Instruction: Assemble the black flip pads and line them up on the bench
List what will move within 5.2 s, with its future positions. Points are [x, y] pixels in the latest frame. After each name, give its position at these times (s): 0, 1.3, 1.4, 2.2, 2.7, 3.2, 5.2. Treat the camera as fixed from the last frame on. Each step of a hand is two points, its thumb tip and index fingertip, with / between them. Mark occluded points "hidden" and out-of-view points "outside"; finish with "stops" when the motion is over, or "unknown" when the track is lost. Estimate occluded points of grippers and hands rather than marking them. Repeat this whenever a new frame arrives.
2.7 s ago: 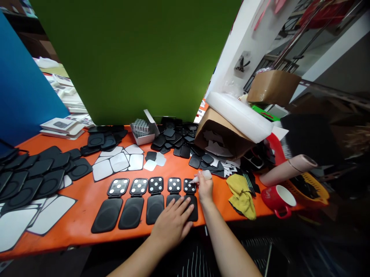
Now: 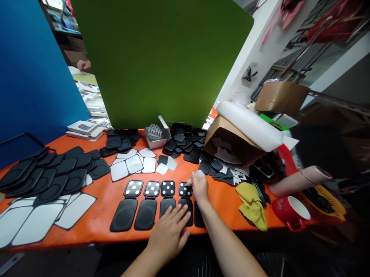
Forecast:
small white glue bottle: hidden [179, 173] [178, 174] [166, 176] [165, 170] [146, 175] [186, 161]
left hand: [187, 231]/[193, 213] [189, 233]/[193, 213] [189, 233]/[193, 213] [158, 223]/[166, 211] [158, 222]/[165, 212] [141, 215]/[149, 210] [142, 219]/[147, 211]

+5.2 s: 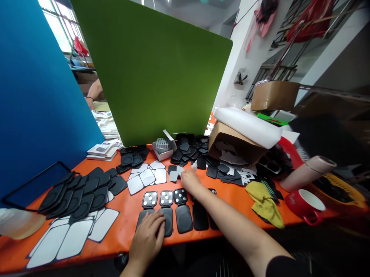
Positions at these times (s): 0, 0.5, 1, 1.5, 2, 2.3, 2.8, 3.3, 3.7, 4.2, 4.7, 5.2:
small black square cover: hidden [189, 197] [218, 195] [213, 194] [212, 194] [212, 194] [212, 194] [212, 191] hidden hidden hidden hidden
small black square cover: hidden hidden hidden hidden hidden hidden hidden hidden hidden hidden [214, 186] [205, 193]
left hand: [162, 226]/[166, 219] [187, 199]/[186, 194] [225, 229]/[227, 214] [225, 230]/[225, 212] unknown

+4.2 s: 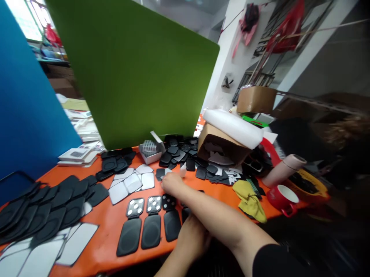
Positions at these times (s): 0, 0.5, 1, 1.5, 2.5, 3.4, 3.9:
small black square cover: hidden [202, 188] [193, 195] [186, 197] [184, 197] hidden hidden
right hand: [159, 183]/[161, 180] [205, 189]/[207, 193] [196, 195]/[200, 199] [190, 196]/[192, 201] [186, 198]/[190, 195] [156, 179]/[157, 176] [162, 178]/[163, 175]

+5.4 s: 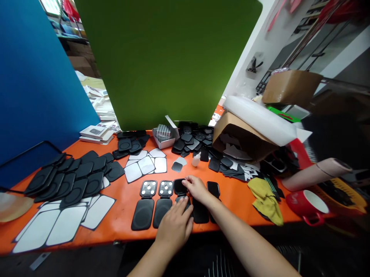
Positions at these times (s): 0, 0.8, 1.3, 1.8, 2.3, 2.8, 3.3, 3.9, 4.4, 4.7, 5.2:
small black square cover: [177, 167] [177, 167] [177, 167] [177, 167] [175, 166] [167, 189] stops
left hand: [190, 219]/[194, 206] [190, 219]/[194, 207] [190, 219]/[194, 206] [190, 218]/[194, 205] [174, 222]/[182, 210] [170, 226]/[174, 208] [169, 225]/[174, 207] [170, 225]/[173, 208] [170, 224]/[173, 207] [170, 225]/[174, 206] [156, 220]/[161, 208]
right hand: [184, 182]/[185, 185] [183, 181]/[185, 184] [181, 182]/[185, 181] [182, 193]/[178, 193] [175, 171]/[177, 165] [170, 188]/[174, 191] [170, 187]/[174, 192] [168, 187]/[173, 191] [165, 199]/[164, 192] [167, 192]/[164, 190] [175, 171]/[178, 169]

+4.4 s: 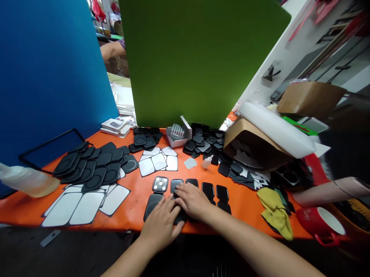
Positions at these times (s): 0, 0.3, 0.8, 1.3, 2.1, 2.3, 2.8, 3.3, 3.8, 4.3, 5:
black hinged flip pad: [178, 202] [178, 202] [178, 202] [178, 202] [178, 202] [178, 202] [178, 202] [178, 202] [178, 202] [178, 202] [170, 203]
small black square cover: hidden hidden [186, 165] [184, 171] [160, 185] [161, 185] [160, 185] [160, 184] [160, 184] hidden hidden
left hand: [180, 220]/[184, 204] [180, 221]/[185, 203] [168, 214]/[173, 203] [156, 212]/[162, 201] [156, 208]/[163, 200] [156, 208]/[163, 200] [156, 208]/[162, 200] [157, 209]/[162, 202] [160, 212]/[151, 196] [159, 203]/[153, 196] [159, 205]/[156, 193]
right hand: [177, 195]/[176, 189] [179, 189]/[175, 187] [186, 170]/[188, 169] [191, 172]/[188, 173] [164, 184]/[165, 189] [164, 184]/[166, 189] [162, 183]/[167, 187] [158, 198]/[154, 189] [184, 184]/[182, 179] [177, 202]/[180, 180] [184, 181]/[181, 180]

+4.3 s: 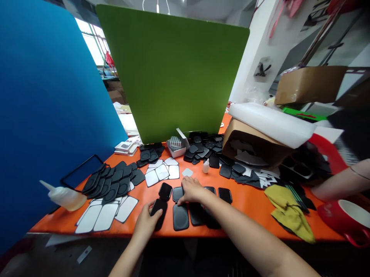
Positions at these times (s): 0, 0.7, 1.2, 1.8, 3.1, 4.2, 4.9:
black hinged flip pad: [160, 206] [156, 203] [149, 204] [140, 205] hidden [140, 204] [158, 201]
black hinged flip pad: [180, 210] [170, 207] [164, 203] [158, 199] hidden [153, 192] [170, 191]
black hinged flip pad: [197, 211] [197, 211] [194, 207] [177, 203] hidden [168, 196] [183, 191]
black hinged flip pad: [212, 208] [212, 208] [212, 208] [212, 208] [212, 208] [197, 217] [188, 206]
right hand: [179, 206]/[182, 186] [182, 186]/[181, 186] [188, 199]/[193, 185] [184, 190]/[184, 191] [171, 219]/[172, 243] [205, 196]/[204, 200] [204, 195]/[201, 198]

